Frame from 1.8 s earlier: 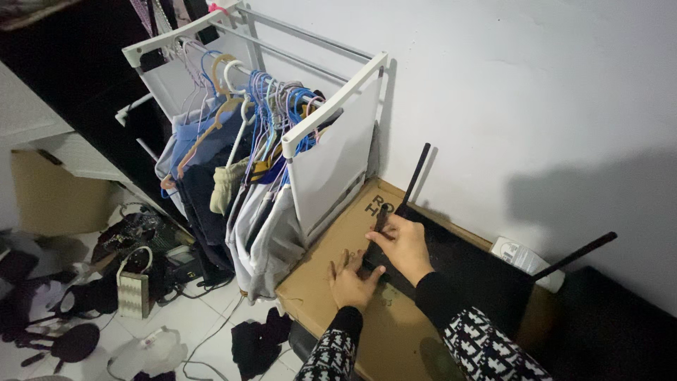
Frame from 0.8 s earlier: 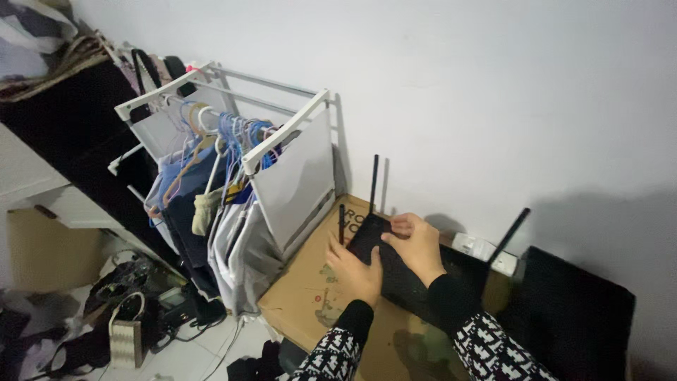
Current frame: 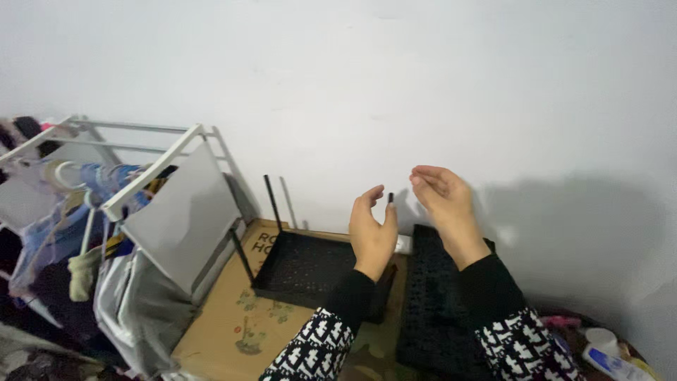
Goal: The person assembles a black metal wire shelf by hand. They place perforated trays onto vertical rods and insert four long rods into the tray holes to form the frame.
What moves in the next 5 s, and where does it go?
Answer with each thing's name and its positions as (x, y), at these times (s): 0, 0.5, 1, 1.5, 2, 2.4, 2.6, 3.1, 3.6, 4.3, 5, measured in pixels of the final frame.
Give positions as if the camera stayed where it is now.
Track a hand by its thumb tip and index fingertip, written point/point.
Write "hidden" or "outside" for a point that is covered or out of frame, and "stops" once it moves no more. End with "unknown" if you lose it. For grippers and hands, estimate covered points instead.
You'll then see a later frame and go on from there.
black perforated tray: (439, 302) (439, 302) (439, 302) (439, 302) (439, 302) (439, 302) (439, 302) (439, 302) (439, 302) (439, 302) (454, 301)
black metal rod: hidden hidden hidden (443, 285) (437, 286) (420, 296) (393, 308) (387, 288) stops
bunch of small black plastic fittings: hidden hidden hidden (434, 307) (412, 310) (370, 325) (339, 343) (339, 347) (346, 337) (354, 335) (354, 335)
left hand: (392, 206)/(380, 187) (460, 238)/(454, 221) (445, 314)/(444, 287) (438, 319)/(441, 305) (427, 313)/(414, 297) (385, 329)/(371, 317) (351, 343)/(341, 336) (336, 352)/(331, 335) (340, 339)/(333, 323) (388, 319)/(387, 308) (430, 296)/(408, 274)
right hand: (415, 180)/(415, 170) (481, 215)/(481, 208) (459, 275)/(459, 267) (439, 289)/(443, 274) (435, 290)/(441, 278) (412, 298)/(417, 287) (386, 313)/(396, 304) (351, 351)/(355, 339) (352, 343)/(362, 329) (430, 297)/(435, 291) (489, 286)/(498, 277)

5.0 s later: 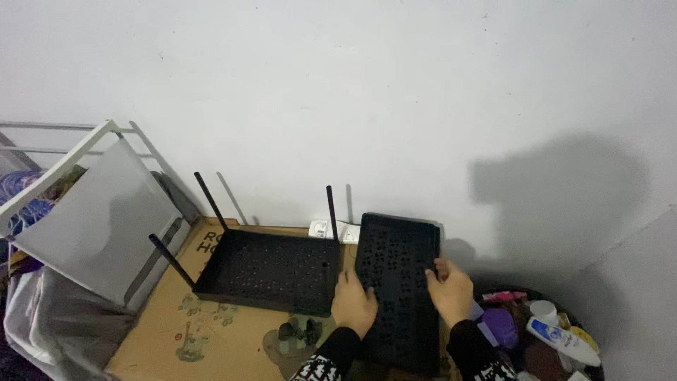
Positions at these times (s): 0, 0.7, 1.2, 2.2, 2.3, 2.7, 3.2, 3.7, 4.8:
black perforated tray: (400, 288) (397, 282) (414, 247) (423, 254) (429, 255) (445, 252) (453, 222) (430, 186) (318, 193)
left hand: (370, 287)/(349, 266) (356, 286)/(354, 288) (365, 250)/(360, 233) (368, 249)/(368, 231) (375, 242)/(379, 224) (393, 221)/(398, 211) (361, 187)/(344, 174) (345, 189)/(329, 167) (188, 218)/(196, 202)
right hand: (428, 271)/(438, 261) (433, 275)/(439, 270) (462, 231)/(473, 222) (478, 239)/(485, 232) (490, 240)/(494, 234) (517, 246)/(514, 250) (529, 238)/(514, 247) (484, 201)/(472, 211) (280, 238)/(302, 216)

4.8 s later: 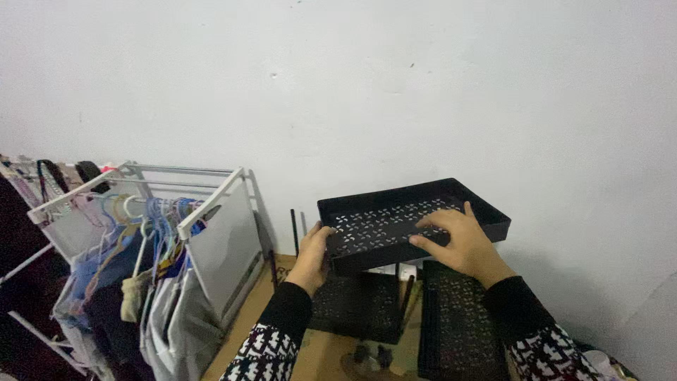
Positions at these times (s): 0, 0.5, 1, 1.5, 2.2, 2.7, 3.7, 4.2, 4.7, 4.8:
black perforated tray: (407, 224) (364, 227) (361, 218) (348, 215) (336, 213) (338, 199) (319, 204) (300, 207) (305, 216) (305, 216)
left hand: (331, 231)/(323, 223) (291, 231)/(296, 225) (288, 218)/(286, 214) (286, 204)/(301, 214) (290, 201)/(309, 205) (293, 208)/(290, 187) (292, 205)/(291, 191) (288, 221)/(285, 208) (296, 226)/(299, 214) (292, 225)/(292, 214)
right hand: (412, 242)/(420, 231) (366, 258)/(372, 245) (364, 248)/(370, 234) (356, 244)/(360, 235) (321, 255)/(314, 228) (349, 209)/(364, 170) (325, 210)/(336, 185) (306, 215)/(314, 193) (305, 229)/(312, 207) (307, 231)/(313, 208)

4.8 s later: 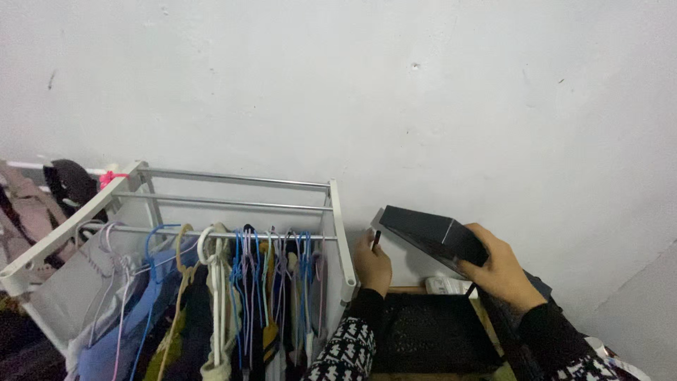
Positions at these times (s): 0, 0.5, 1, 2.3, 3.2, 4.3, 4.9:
right hand: (461, 263)/(460, 233) (443, 262)/(445, 234) (440, 267)/(440, 238) (444, 297)/(436, 274) (436, 294)/(425, 265) (434, 298)/(421, 268) (449, 291)/(441, 262)

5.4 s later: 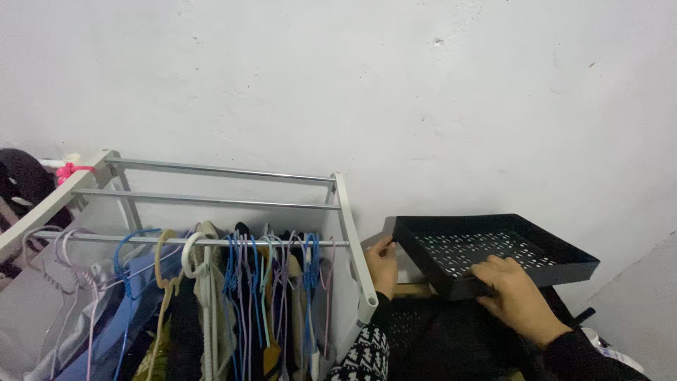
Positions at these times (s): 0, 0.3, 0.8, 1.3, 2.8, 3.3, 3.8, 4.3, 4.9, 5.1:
black perforated tray: (490, 254) (491, 256) (487, 254) (496, 257) (554, 278) (546, 276) (549, 275) (573, 273) (556, 264) (548, 262)
black metal rod: hidden hidden hidden hidden (396, 338) (399, 341) (395, 339) (412, 340) stops
left hand: (392, 244)/(390, 238) (393, 245)/(393, 236) (391, 250)/(384, 240) (405, 276)/(400, 261) (430, 323)/(413, 295) (434, 323)/(417, 296) (429, 324)/(412, 299) (453, 316)/(430, 284) (578, 280)/(552, 266) (584, 274)/(558, 262)
right hand: (480, 302)/(468, 271) (479, 307)/(467, 279) (471, 304)/(459, 273) (468, 305)/(457, 276) (488, 320)/(466, 290) (490, 314)/(458, 305) (478, 331)/(457, 307) (531, 311)/(516, 271) (579, 264)/(565, 246) (580, 261)/(568, 244)

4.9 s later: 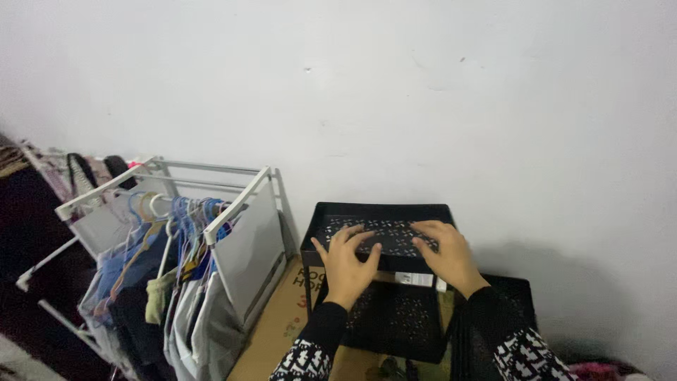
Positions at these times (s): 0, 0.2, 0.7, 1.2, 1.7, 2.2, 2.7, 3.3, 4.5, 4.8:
black perforated tray: (381, 235) (377, 233) (384, 232) (395, 232) (411, 230) (422, 228) (424, 226) (414, 227) stops
left hand: (380, 246)/(372, 235) (390, 243)/(384, 234) (411, 239)/(405, 234) (457, 222)/(442, 216) (478, 225)/(456, 213) (479, 232)/(476, 216) (478, 234)/(480, 219) (469, 240)/(462, 215) (473, 243)/(465, 219) (474, 235)/(469, 222)
right hand: (413, 240)/(413, 225) (421, 239)/(421, 225) (458, 230)/(459, 217) (472, 229)/(467, 218) (461, 249)/(449, 241) (451, 243)/(443, 239) (451, 241)/(442, 236) (449, 239)/(440, 236) (457, 232)/(446, 231) (446, 234)/(438, 232)

